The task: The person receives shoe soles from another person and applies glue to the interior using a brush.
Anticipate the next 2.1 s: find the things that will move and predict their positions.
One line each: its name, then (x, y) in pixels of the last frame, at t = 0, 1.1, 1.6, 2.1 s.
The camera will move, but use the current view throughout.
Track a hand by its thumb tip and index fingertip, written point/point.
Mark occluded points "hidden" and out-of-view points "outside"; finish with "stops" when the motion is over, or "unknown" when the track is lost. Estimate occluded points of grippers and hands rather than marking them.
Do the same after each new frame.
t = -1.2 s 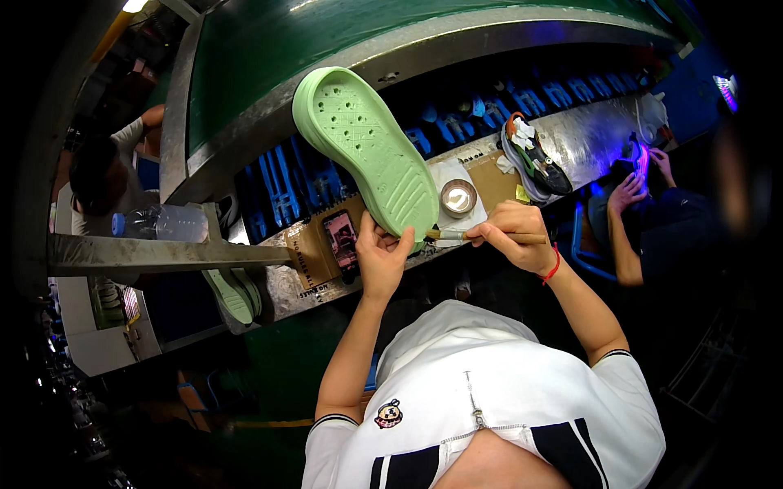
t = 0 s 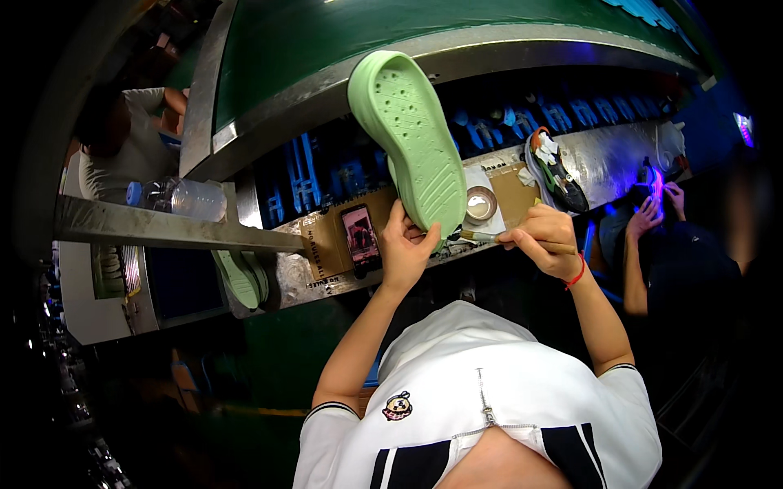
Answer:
light green shoe sole: (411, 144) (412, 197) stops
wooden-handled glue brush: (499, 240) (511, 243) (489, 245) (479, 241)
stacked pair of light green shoe soles: (242, 276) (242, 276) (244, 274) (276, 294)
left hand: (439, 223)/(424, 199) (275, 282)/(277, 286) (245, 285)/(258, 288) (297, 324)/(301, 319)
right hand: (515, 233)/(506, 239) (524, 231)/(508, 238) (497, 231)/(482, 241) (483, 228)/(471, 239)

